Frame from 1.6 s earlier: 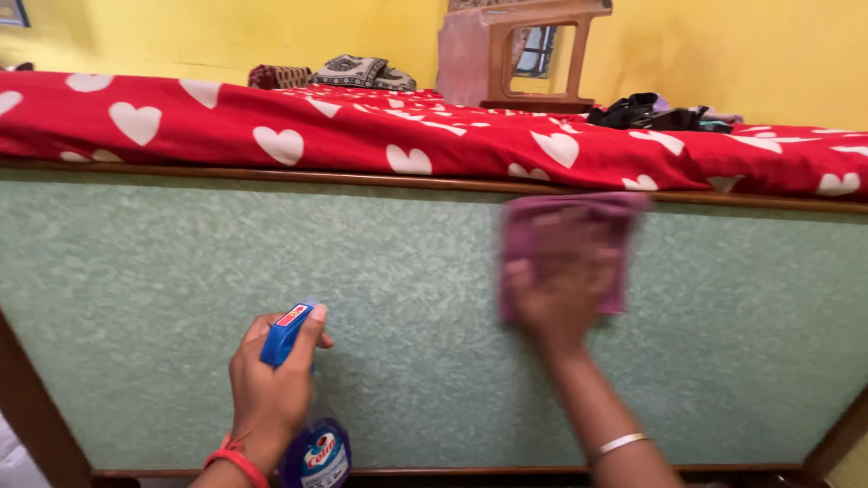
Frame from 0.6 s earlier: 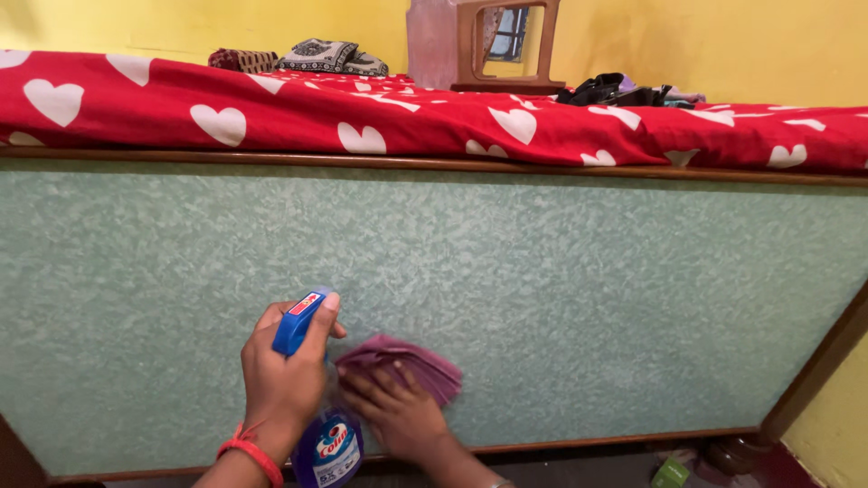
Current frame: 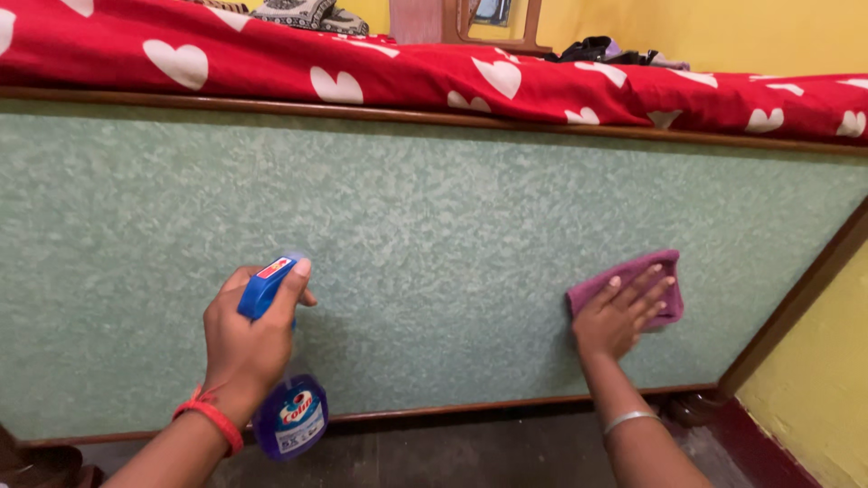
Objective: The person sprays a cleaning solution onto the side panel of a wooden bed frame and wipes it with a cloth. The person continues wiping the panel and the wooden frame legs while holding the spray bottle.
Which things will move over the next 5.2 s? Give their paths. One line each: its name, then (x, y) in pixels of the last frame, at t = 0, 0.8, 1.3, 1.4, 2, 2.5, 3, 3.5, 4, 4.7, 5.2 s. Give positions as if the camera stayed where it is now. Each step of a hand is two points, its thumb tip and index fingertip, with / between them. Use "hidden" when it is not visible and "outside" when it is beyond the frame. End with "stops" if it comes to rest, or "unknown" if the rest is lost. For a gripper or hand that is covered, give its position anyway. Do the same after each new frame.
blue Colin spray bottle: (287, 369) (309, 372) (299, 372) (294, 371) (244, 378) (206, 386) (215, 375) (181, 369) (106, 388) (54, 415) (71, 408)
purple cleaning cloth: (629, 293) (554, 336) (386, 392) (380, 396) (578, 371) (357, 381) (553, 293) (370, 295) (342, 274) (488, 200) (305, 195)
left hand: (304, 266)/(304, 301) (328, 277)/(322, 307) (313, 277)/(313, 312) (308, 277)/(305, 313) (266, 284)/(264, 320) (236, 285)/(230, 312) (176, 238)/(239, 317) (127, 241)/(204, 275) (39, 257)/(127, 287) outside/(85, 301) (2, 277)/(100, 300)
right hand: (612, 281)/(658, 269) (529, 330)/(573, 311) (373, 380)/(427, 379) (368, 389)/(418, 380) (568, 350)/(605, 353) (347, 418)/(314, 384) (528, 275)/(579, 259) (351, 349)/(317, 315) (347, 328)/(321, 288) (444, 181)/(497, 149) (247, 219)/(242, 144)

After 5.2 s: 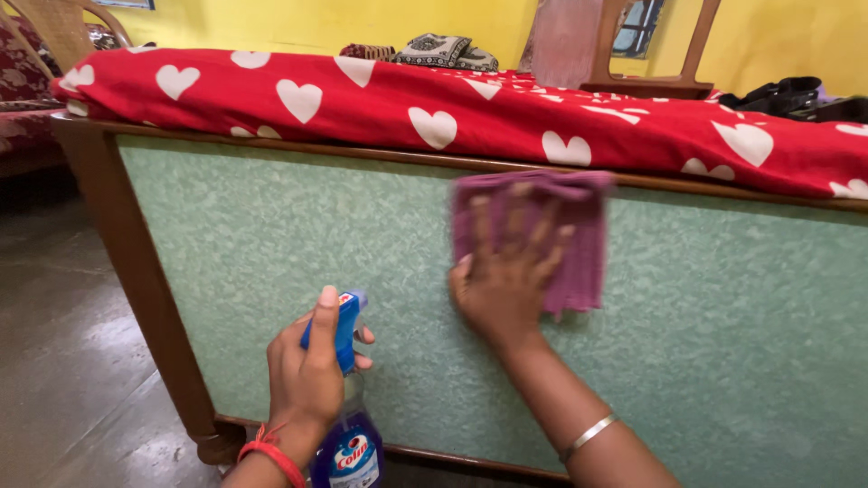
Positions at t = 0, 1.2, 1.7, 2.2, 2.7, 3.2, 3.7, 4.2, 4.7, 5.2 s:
blue Colin spray bottle: (349, 404) (297, 398) (232, 391) (174, 390) (140, 341) (152, 378) (142, 335) (154, 342) (132, 400) (133, 417)
purple cleaning cloth: (530, 241) (653, 237) (315, 192) (354, 218) (432, 251) (259, 203) (506, 237) (226, 156) (322, 389) (322, 192)
left hand: (325, 290)/(361, 314) (251, 269)/(307, 294) (173, 281)/(235, 300) (95, 292)/(178, 312) (85, 285)/(163, 304) (81, 292)/(158, 311) (86, 289)/(162, 305) (104, 297)/(170, 309) (59, 300)/(142, 326) (57, 310)/(139, 335)
right hand: (469, 257)/(488, 193) (581, 240)/(617, 186) (273, 237)/(238, 173) (321, 276)/(277, 226) (396, 300)/(361, 258) (239, 263)/(182, 212) (469, 285)/(436, 246) (202, 224)/(142, 176) (303, 432)/(277, 401) (275, 243)/(241, 198)

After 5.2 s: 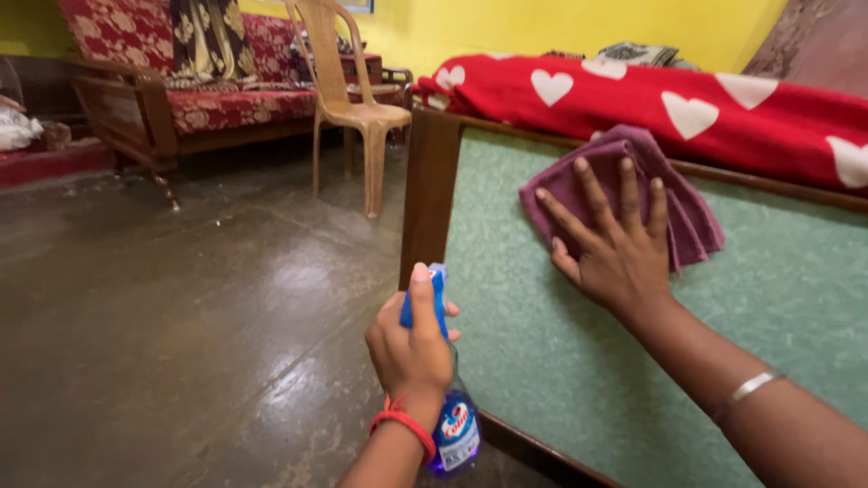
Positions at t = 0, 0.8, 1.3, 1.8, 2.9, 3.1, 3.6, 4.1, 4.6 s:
blue Colin spray bottle: (452, 380) (436, 405) (498, 367) (701, 263) (751, 296) (765, 298) (672, 259) (666, 297) (679, 328)
purple cleaning cloth: (624, 201) (485, 360) (571, 273) outside outside outside (680, 207) (826, 232) outside
left hand: (418, 271)/(447, 304) (417, 287)/(441, 333) (471, 263)/(494, 283) (690, 198)/(709, 234) (735, 164)/(739, 210) (746, 156)/(757, 204) (668, 152)/(673, 199) (660, 169)/(665, 216) (683, 171)/(683, 232)
right hand: (551, 241)/(538, 193) (458, 408)/(443, 368) (536, 323)/(516, 280) (840, 377)/outside outside outside (606, 199)/(658, 147) (726, 254)/(751, 189) outside

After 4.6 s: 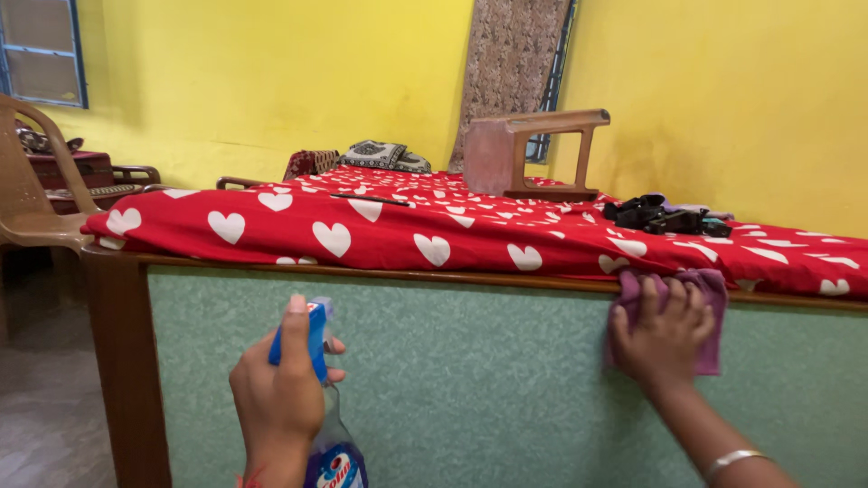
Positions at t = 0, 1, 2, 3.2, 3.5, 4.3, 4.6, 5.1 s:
blue Colin spray bottle: (328, 409) (307, 425) (309, 479) outside outside outside outside outside
purple cleaning cloth: (670, 320) (389, 318) (589, 344) (611, 373) (677, 415) outside outside outside
left hand: (294, 297)/(330, 329) (281, 313)/(308, 340) (287, 363)/(314, 384) (299, 371)/(326, 391) (330, 381)/(349, 402) (355, 394)/(362, 426) (353, 393)/(358, 428) (254, 402)/(269, 429)
right hand: (617, 311)/(650, 280) (354, 364)/(341, 320) (556, 307)/(610, 303) (563, 386)/(588, 336) (641, 390)/(693, 385) outside outside outside

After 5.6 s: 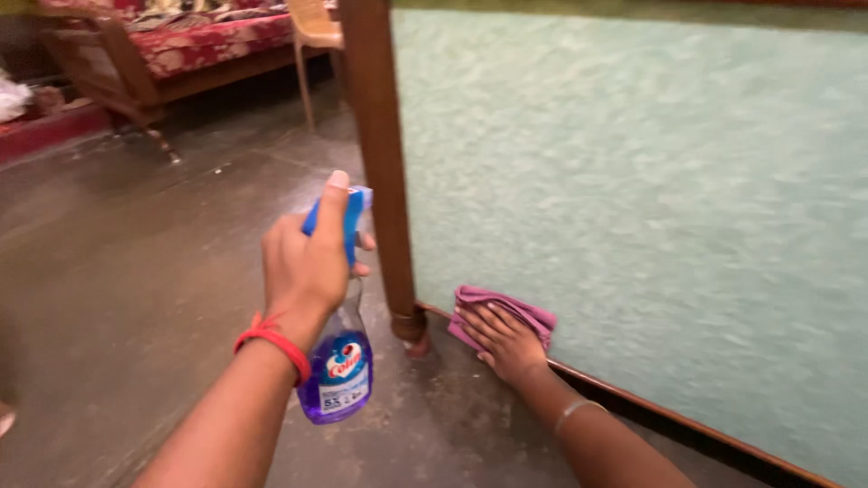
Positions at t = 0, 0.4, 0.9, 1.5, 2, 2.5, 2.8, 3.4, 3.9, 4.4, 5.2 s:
blue Colin spray bottle: (342, 314) (320, 319) (301, 308) (315, 231) (332, 219) (318, 201) (295, 210) (309, 274) (312, 262) (326, 278) (302, 262)
purple cleaning cloth: (502, 320) (465, 298) (489, 161) (465, 91) (463, 290) (444, 112) (429, 21) (425, 271) (428, 137) (453, 302) (419, 81)
left hand: (340, 177)/(364, 220) (319, 188)/(343, 248) (285, 175)/(323, 229) (284, 96)/(328, 173) (316, 78)/(352, 151) (280, 53)/(330, 135) (255, 65)/(311, 134) (298, 161)/(325, 219) (303, 142)/(332, 199) (322, 169)/(348, 206) (285, 146)/(320, 187)
right hand: (479, 358)/(461, 318) (445, 334)/(425, 301) (447, 205)/(429, 164) (425, 134)/(393, 82) (439, 315)/(422, 306) (400, 158)/(375, 107) (367, 30)/outside (414, 299)/(404, 279) (380, 156)/(360, 114) (437, 340)/(413, 319) (373, 101)/(366, 42)

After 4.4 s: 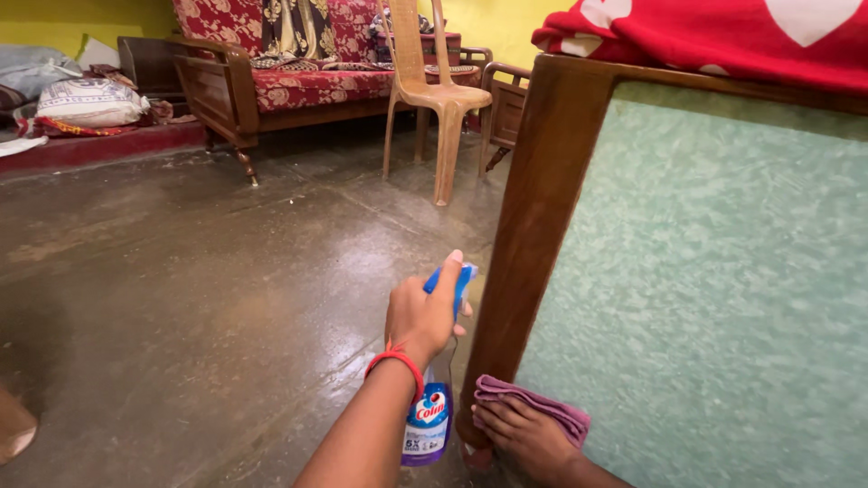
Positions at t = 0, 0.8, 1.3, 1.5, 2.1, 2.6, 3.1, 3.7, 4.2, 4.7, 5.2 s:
blue Colin spray bottle: (434, 374) (422, 357) (417, 428) (421, 465) (423, 455) (403, 481) (424, 480) outside outside stops
purple cleaning cloth: (532, 409) (576, 177) (538, 308) (521, 371) (531, 423) (500, 395) (520, 434) (483, 440) (475, 439) (475, 440) (480, 429)
left hand: (459, 252)/(468, 294) (439, 226)/(452, 271) (438, 305)/(441, 361) (440, 358)/(432, 412) (436, 376)/(433, 430) (418, 375)/(419, 435) (435, 372)/(437, 429) (452, 383)/(445, 436) (428, 378)/(424, 418) (426, 375)/(426, 412) (424, 383)/(426, 433)
right hand: (507, 452)/(482, 419) (517, 188)/(527, 130) (480, 340)/(481, 302) (480, 410)/(471, 372) (518, 438)/(478, 427) (474, 428)/(472, 400) (506, 452)/(481, 425) (469, 459)/(450, 432) (479, 464)/(455, 441) (489, 482)/(455, 467) (467, 475)/(456, 440)

